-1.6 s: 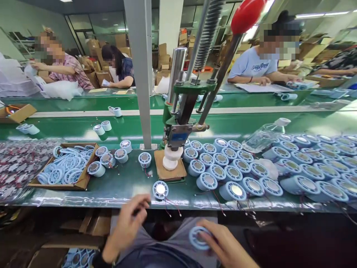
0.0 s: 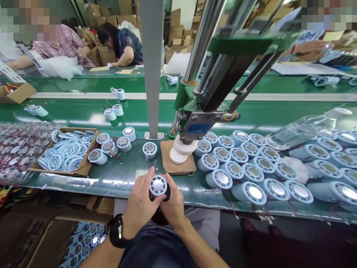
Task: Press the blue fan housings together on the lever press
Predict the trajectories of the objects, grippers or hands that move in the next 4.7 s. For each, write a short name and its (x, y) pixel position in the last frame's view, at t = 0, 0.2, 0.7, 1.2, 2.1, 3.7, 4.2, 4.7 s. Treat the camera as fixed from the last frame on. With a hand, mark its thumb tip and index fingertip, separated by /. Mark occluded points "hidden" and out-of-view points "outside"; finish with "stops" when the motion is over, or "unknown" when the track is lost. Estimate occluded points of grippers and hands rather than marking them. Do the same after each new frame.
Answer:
blue fan housing: (158, 188) (158, 187) (158, 186) (179, 154) (177, 148) (154, 139) stops
blue fan housing: hidden hidden hidden hidden hidden hidden (133, 171) (143, 178)
press lever with red knob: (265, 63) (265, 63) (265, 63) (303, 1) (231, 175) outside stops
left hand: (162, 190)/(155, 167) (161, 191)/(155, 170) (163, 193)/(159, 174) (187, 156)/(184, 140) (185, 160)/(176, 136) unknown
right hand: (158, 191)/(165, 174) (159, 190)/(167, 173) (195, 179)/(192, 153) unknown

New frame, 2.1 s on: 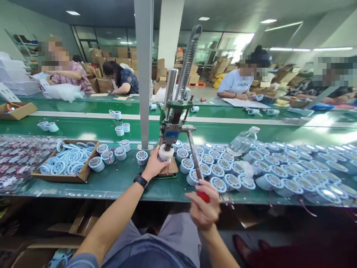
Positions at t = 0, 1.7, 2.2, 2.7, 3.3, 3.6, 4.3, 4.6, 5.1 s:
blue fan housing: (164, 155) (146, 149) stops
blue fan housing: hidden hidden (133, 163) (130, 173) (145, 180) (148, 180) (171, 179) (175, 173) (164, 175)
blue fan housing: hidden hidden hidden (102, 176) (97, 177) (109, 173) (112, 170) stops
blue plastic ring cover: hidden hidden hidden hidden hidden hidden (68, 149) (138, 180) (149, 178)
press lever with red knob: (196, 164) (202, 84) stops
right hand: (212, 193)/(204, 199) (135, 157)/(131, 153) (138, 157)/(130, 150) (136, 180)/(132, 177) (150, 189)/(149, 187) (152, 191)/(150, 189) (168, 190)/(168, 191) (170, 188)/(167, 181) (160, 191)/(160, 176)

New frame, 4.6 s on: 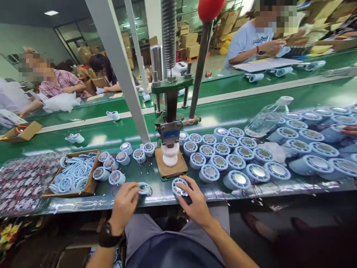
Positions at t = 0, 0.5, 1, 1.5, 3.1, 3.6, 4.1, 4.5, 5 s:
blue fan housing: (180, 187) (168, 190) (160, 189) (160, 190) (171, 153) (150, 171) (148, 161) stops
blue fan housing: (126, 148) (126, 148) (126, 148) (126, 148) (126, 148) (126, 148) (126, 148) (123, 151) (138, 177)
blue plastic ring cover: (143, 188) (156, 185) (160, 187) (159, 187) hidden hidden hidden hidden hidden
press lever with red knob: (202, 56) (202, 56) (202, 56) (202, 56) (209, 67) (194, 72) (198, 58) stops
left hand: (128, 188)/(133, 187) (158, 192)/(152, 174) (159, 193)/(156, 173) (161, 193)/(157, 176) (177, 160)/(161, 141) (150, 178)/(146, 164) (90, 173)/(95, 164) (73, 174)/(77, 172) (70, 170)/(72, 165)
right hand: (180, 193)/(176, 185) (170, 196)/(168, 181) (164, 194)/(164, 175) (167, 196)/(159, 177) outside/(211, 15) (191, 5)/(185, 17) (143, 135)/(127, 129) (118, 155)/(119, 150) (143, 183)/(128, 181)

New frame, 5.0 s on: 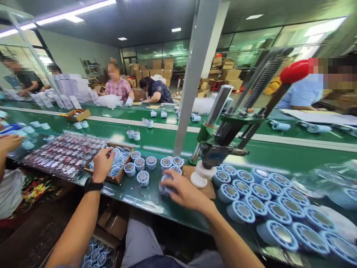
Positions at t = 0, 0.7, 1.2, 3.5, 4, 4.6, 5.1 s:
blue fan housing: (166, 185) (207, 215) (181, 208) (204, 179) (165, 178) (166, 174) hidden
blue fan housing: (137, 136) (137, 136) (137, 136) (137, 136) (137, 136) (148, 137) (154, 138)
blue plastic ring cover: (112, 154) (181, 207) (183, 205) hidden hidden hidden hidden
press lever with red knob: (271, 104) (271, 104) (271, 104) (276, 111) (262, 112) (265, 111) hidden
left hand: (114, 155)/(114, 152) (181, 215)/(184, 198) (184, 210)/(182, 193) (214, 191)/(200, 169) (165, 186)/(163, 172) (159, 178)/(161, 166) (154, 175)/(157, 164)
right hand: (172, 192)/(159, 184) (205, 220)/(210, 205) (185, 216)/(187, 196) (293, 71)/(278, 75) (278, 67)/(268, 71) (151, 144)/(148, 133) (153, 142)/(155, 136)

